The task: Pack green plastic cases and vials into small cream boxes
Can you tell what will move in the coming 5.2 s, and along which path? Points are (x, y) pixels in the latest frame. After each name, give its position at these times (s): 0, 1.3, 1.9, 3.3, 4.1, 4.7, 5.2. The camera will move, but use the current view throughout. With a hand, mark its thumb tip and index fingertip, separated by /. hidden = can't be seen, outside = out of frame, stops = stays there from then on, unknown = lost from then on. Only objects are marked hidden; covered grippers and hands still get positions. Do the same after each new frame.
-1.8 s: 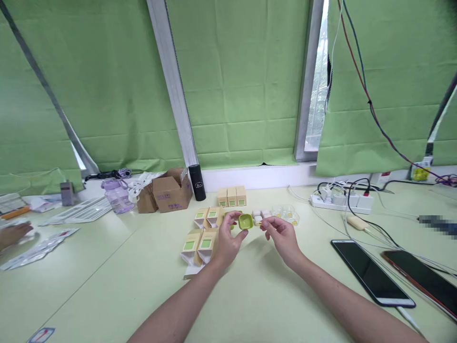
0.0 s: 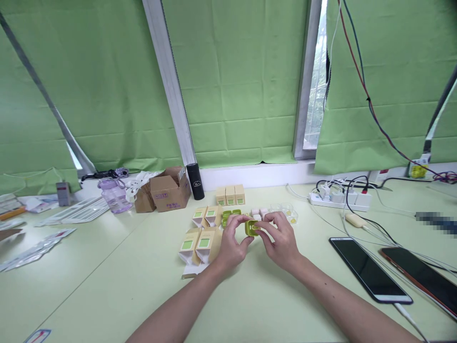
left hand: (251, 237)/(250, 221) (252, 240)/(254, 225) (249, 234)/(250, 218) (248, 226)/(249, 229) stops

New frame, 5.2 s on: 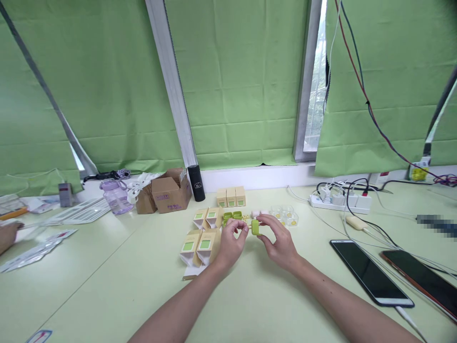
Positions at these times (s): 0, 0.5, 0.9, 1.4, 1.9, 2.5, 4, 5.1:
green plastic cap: (256, 227) (257, 225) (257, 226) (254, 227) (254, 227) (254, 227) (255, 231) (243, 221)
left hand: (248, 226)/(248, 231) (242, 223)/(243, 227) (250, 233)/(250, 218) (252, 234)/(252, 221) (251, 234)/(252, 221) (252, 234)/(252, 221) (253, 239)/(259, 223) (248, 229)/(240, 215)
right hand: (262, 233)/(256, 219) (263, 233)/(258, 218) (263, 233)/(257, 217) (262, 235)/(253, 229) (262, 234)/(251, 228) (263, 234)/(251, 229) (262, 223)/(260, 233) (262, 225)/(258, 219)

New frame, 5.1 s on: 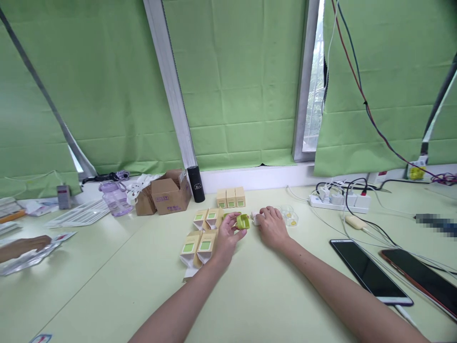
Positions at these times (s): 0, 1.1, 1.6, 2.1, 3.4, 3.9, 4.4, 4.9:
white plastic insert: hidden (262, 217) (261, 220) (262, 222) (256, 225) stops
left hand: (248, 230)/(240, 216) (247, 230)/(239, 216) (248, 230)/(240, 216) (248, 231)/(240, 216) (250, 234)/(247, 218) stops
right hand: (262, 225)/(258, 219) (265, 217)/(264, 218) (263, 223)/(262, 216) (260, 227)/(262, 218) (256, 226)/(256, 221) stops

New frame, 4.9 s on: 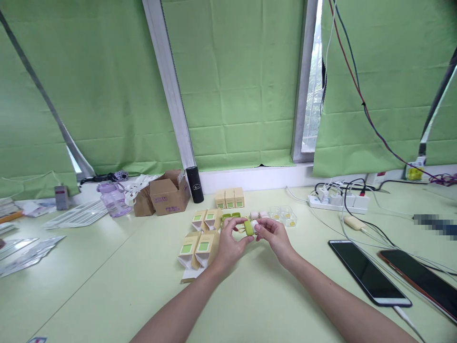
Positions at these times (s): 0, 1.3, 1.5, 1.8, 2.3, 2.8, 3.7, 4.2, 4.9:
left hand: (249, 237)/(246, 222) (249, 234)/(248, 217) (246, 232)/(247, 214) (247, 227)/(245, 213) (251, 228)/(251, 216) (251, 228)/(252, 219) (250, 229)/(250, 221) (249, 228)/(250, 222) (254, 232)/(250, 221)
right hand: (254, 225)/(254, 225) (253, 226)/(253, 222) (251, 229)/(253, 223) (252, 230)/(252, 220) (254, 234)/(246, 221) stops

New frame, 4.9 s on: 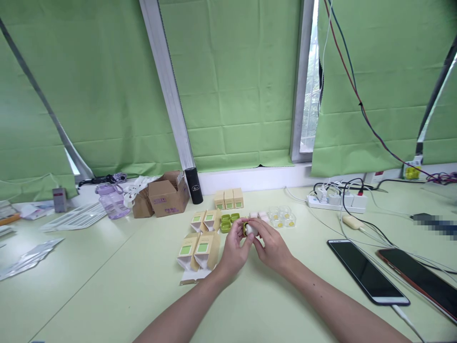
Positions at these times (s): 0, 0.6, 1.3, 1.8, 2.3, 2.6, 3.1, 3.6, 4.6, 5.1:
green plastic cap: (245, 229) (247, 228) (250, 229) (252, 224) (249, 231) (249, 227) (242, 221) (239, 220) stops
small gold ring pin: hidden hidden hidden (250, 230) (248, 234) (246, 228) (238, 221) (233, 220) (229, 216) (230, 216)
white plastic insert: (251, 231) (250, 229) (250, 224) (254, 219) hidden hidden hidden hidden (241, 220) (242, 220)
clear case with yellow dot: hidden hidden hidden hidden hidden hidden (275, 220) (252, 239) (255, 224) (255, 225)
left hand: (253, 233)/(249, 222) (252, 230)/(250, 221) (250, 231)/(245, 216) (242, 233)/(244, 216) (243, 235)/(253, 225) (249, 234)/(249, 220) (244, 224)/(241, 217) (240, 220)/(238, 217) (235, 217)/(236, 217) (235, 217)/(239, 219)
right hand: (255, 236)/(246, 222) (254, 234)/(245, 222) (255, 233)/(253, 219) (256, 225)/(256, 218) (254, 224)/(252, 227) (258, 222)/(256, 223) (283, 223)/(279, 224) (258, 248)/(255, 244) (260, 222)/(253, 217) (259, 226)/(258, 218)

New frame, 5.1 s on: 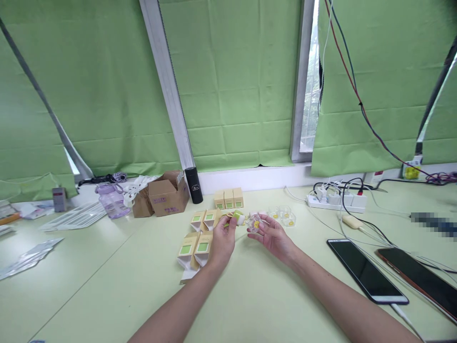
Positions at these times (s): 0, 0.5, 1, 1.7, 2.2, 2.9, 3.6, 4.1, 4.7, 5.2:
green plastic cap: (236, 216) (241, 219) (243, 220) (245, 222) (246, 224) (248, 224) (249, 223) (255, 221) (252, 223) (249, 227)
small gold ring pin: (230, 215) (234, 216) (236, 216) (238, 217) (241, 218) (248, 218) (249, 218) (253, 216) (249, 217) (245, 224)
clear case with yellow dot: (254, 224) (250, 229) (249, 229) (248, 231) (247, 233) (249, 233) (250, 231) (258, 228) (255, 229) (254, 232)
left hand: (235, 217)/(238, 218) (239, 218)/(242, 219) (241, 219)/(243, 218) (243, 222)/(246, 218) (246, 223)/(246, 219) (246, 223)/(244, 218) (250, 229)/(246, 219) (249, 230)/(246, 218) (250, 228)/(245, 217) (251, 234)/(249, 220)
right hand: (259, 225)/(258, 217) (252, 231)/(253, 222) (254, 233)/(253, 221) (253, 235)/(253, 223) (251, 237)/(251, 223) (250, 236)/(253, 220) (254, 229)/(254, 220) (263, 220)/(257, 214) (259, 226)/(260, 212) (259, 226)/(260, 212)

